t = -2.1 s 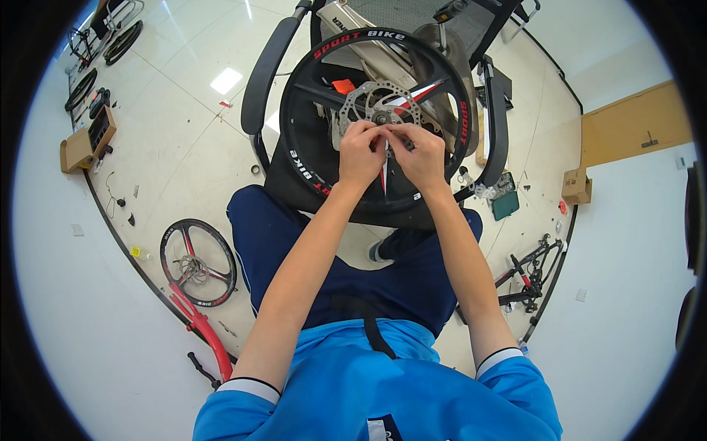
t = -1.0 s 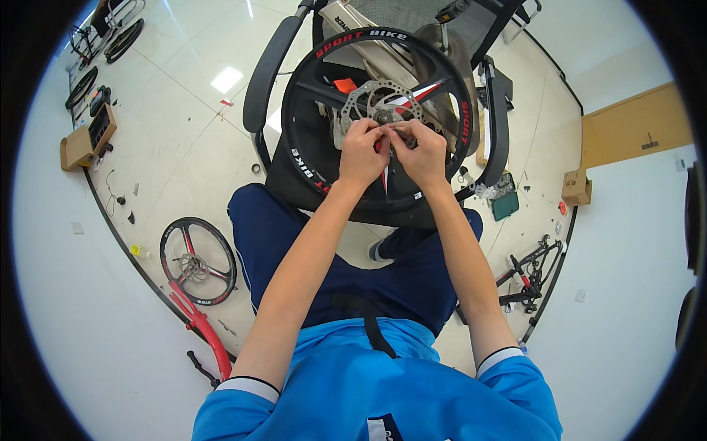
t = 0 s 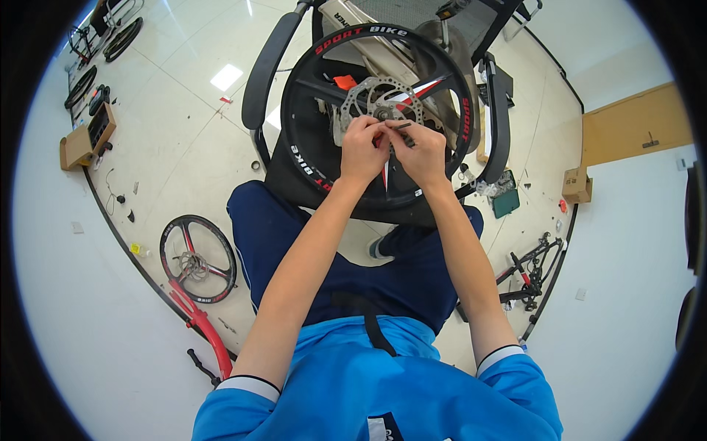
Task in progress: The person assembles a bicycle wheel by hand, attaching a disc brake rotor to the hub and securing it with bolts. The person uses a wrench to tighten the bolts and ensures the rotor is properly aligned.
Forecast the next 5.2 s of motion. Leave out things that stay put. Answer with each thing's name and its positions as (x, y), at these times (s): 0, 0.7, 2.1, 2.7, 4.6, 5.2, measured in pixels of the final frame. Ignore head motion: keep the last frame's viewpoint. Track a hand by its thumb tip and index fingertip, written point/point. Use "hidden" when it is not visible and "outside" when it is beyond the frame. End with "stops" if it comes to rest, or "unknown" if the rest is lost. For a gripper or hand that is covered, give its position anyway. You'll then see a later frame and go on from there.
dark metal hex key: (400, 127) (408, 131) (388, 141) (399, 119) (397, 125) (393, 118)
right hand: (388, 130)/(389, 122) (418, 137)/(415, 135) (383, 153)/(377, 152) (412, 116)/(407, 116) (411, 131)/(408, 125) (413, 123)/(400, 115)

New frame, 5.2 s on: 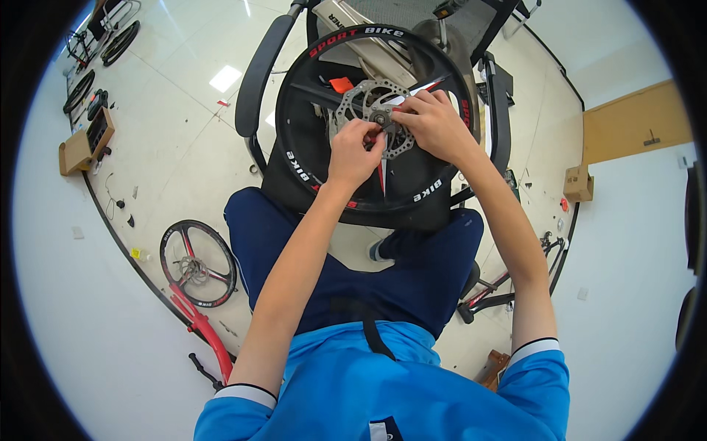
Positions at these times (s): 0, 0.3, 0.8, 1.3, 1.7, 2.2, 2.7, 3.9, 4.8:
dark metal hex key: (390, 121) (392, 121) (407, 139) (382, 154) (404, 138) (389, 122) (388, 113) (380, 155) (382, 157)
left hand: (383, 136)/(379, 132) (385, 139)/(378, 138) (385, 138)/(379, 138) (378, 134)/(379, 130) (381, 145)/(376, 143) (382, 138)/(379, 135) (388, 135)/(381, 137) (375, 134)/(381, 130) (380, 161)/(374, 159)
right hand: (411, 126)/(397, 118) (405, 115)/(401, 105) (425, 148)/(425, 139) (380, 183)/(380, 175) (430, 139)/(428, 132) (410, 104)/(402, 98) (397, 93)/(388, 87) (376, 181)/(376, 182) (389, 140)/(389, 132)

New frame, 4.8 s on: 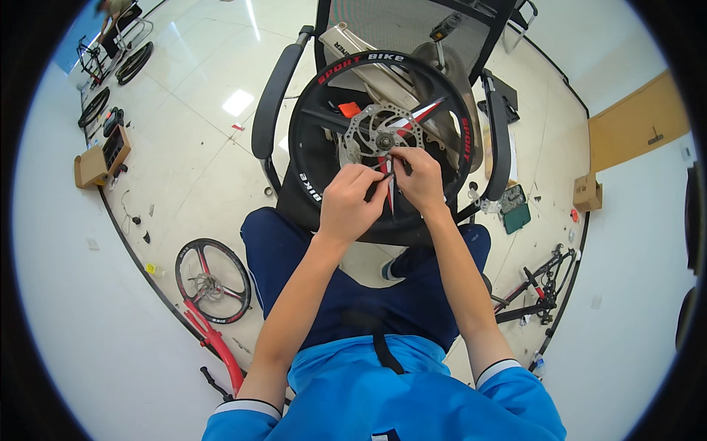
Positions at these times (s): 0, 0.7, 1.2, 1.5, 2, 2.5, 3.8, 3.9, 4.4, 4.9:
dark metal hex key: (387, 176) (379, 160) (393, 168) hidden hidden hidden hidden hidden hidden (402, 142)
left hand: (385, 180)/(380, 178) (387, 169)/(386, 151) (371, 176)/(390, 166) (365, 168)/(373, 166) (362, 168)/(359, 163) (390, 166)/(383, 164) (404, 153)/(396, 149) (399, 153)/(392, 151) (393, 177)/(392, 172) (383, 138)/(377, 138)
right hand: (394, 160)/(394, 153) (391, 159)/(390, 151) (393, 159)/(390, 152) (393, 160)/(389, 154) (392, 160)/(388, 154) (389, 162)/(385, 154) (391, 161)/(395, 153) (391, 159)/(395, 153) (390, 163)/(391, 152) (417, 153)/(417, 150)

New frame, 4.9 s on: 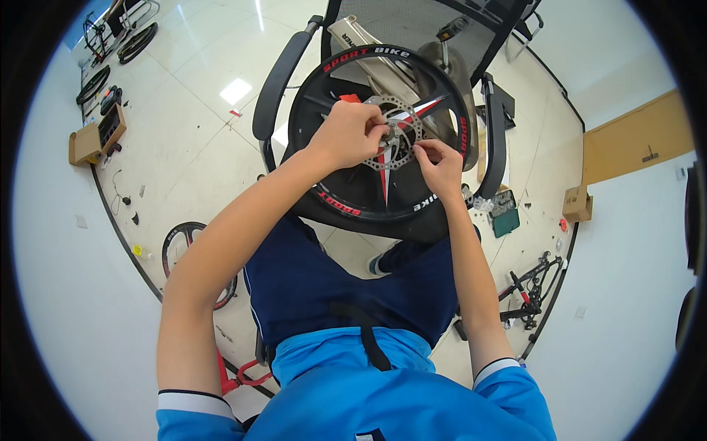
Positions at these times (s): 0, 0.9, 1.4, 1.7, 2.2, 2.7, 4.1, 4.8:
dark metal hex key: (402, 135) (396, 177) (405, 136) (403, 155) (403, 163) (408, 158) (395, 132) (394, 131)
left hand: (385, 128)/(379, 127) (390, 160)/(398, 165) (388, 148)/(386, 141) (391, 148)/(388, 146) stops
right hand: (415, 147)/(415, 144) (395, 156)/(390, 145) (397, 144)/(394, 139) (415, 166)/(416, 165) (414, 184)/(415, 184) (423, 174)/(424, 172) (401, 115)/(398, 113) (401, 114)/(397, 111)

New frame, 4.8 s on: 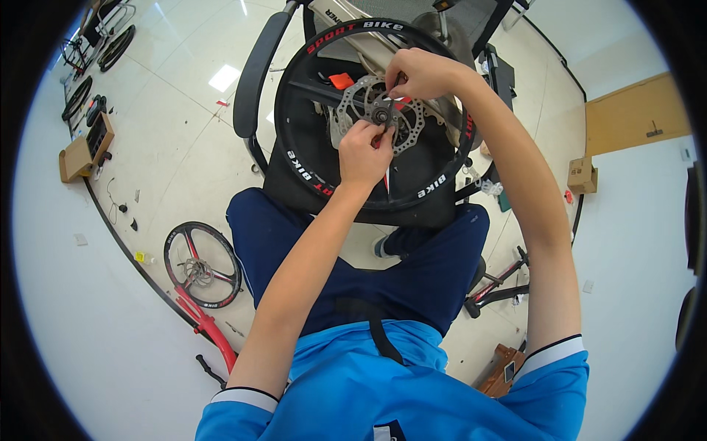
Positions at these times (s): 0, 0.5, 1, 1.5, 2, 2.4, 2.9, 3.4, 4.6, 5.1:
dark metal hex key: (390, 114) (389, 112) (387, 114) (406, 145) (380, 163) (359, 159) (331, 154) hidden (340, 188) (372, 155)
left hand: (390, 132)/(384, 131) (389, 131)/(382, 130) (389, 132)/(383, 134) (383, 134)/(386, 129) (379, 142)/(377, 138) (374, 138)/(375, 132) (328, 155)/(327, 152) (360, 149)/(359, 149) (346, 186)/(350, 192) (373, 156)/(374, 161)
right hand: (397, 94)/(392, 90) (392, 93)/(390, 89) (384, 94)/(385, 87) (419, 160)/(422, 161) (373, 178)/(368, 186) (340, 162)/(342, 165) (338, 147)/(328, 164) (348, 187)/(349, 198) (378, 126)/(391, 127) (387, 168)/(391, 171)

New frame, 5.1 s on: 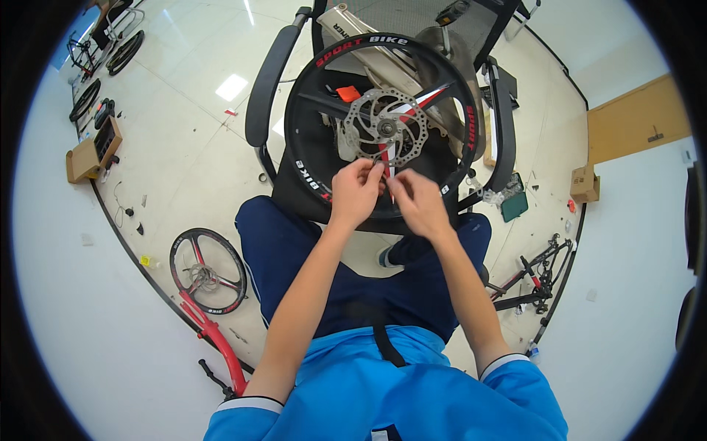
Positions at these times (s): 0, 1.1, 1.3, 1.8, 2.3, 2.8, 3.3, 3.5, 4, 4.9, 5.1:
dark metal hex key: (378, 165) (391, 163) (393, 166) (415, 123) (407, 130) (408, 140) (379, 169) (381, 172) (386, 176) (394, 163) (394, 168)
left hand: (379, 166)/(380, 170) (392, 146)/(386, 156) (392, 146)/(389, 156) (397, 134)/(397, 145) (383, 150)/(383, 144) (384, 162)/(391, 148) (383, 159)/(382, 151) (381, 163)/(382, 154) (376, 170)/(383, 158) (389, 162)/(395, 151) (390, 164)/(394, 155)
right hand: (392, 177)/(396, 180) (393, 175)/(385, 185) (396, 175)/(390, 183) (428, 115)/(424, 121) (428, 112)/(420, 120) (431, 127)/(421, 134) (401, 161)/(413, 142) (389, 152)/(398, 143) (382, 148)/(390, 150) (395, 156)/(395, 141) (396, 157)/(397, 143)

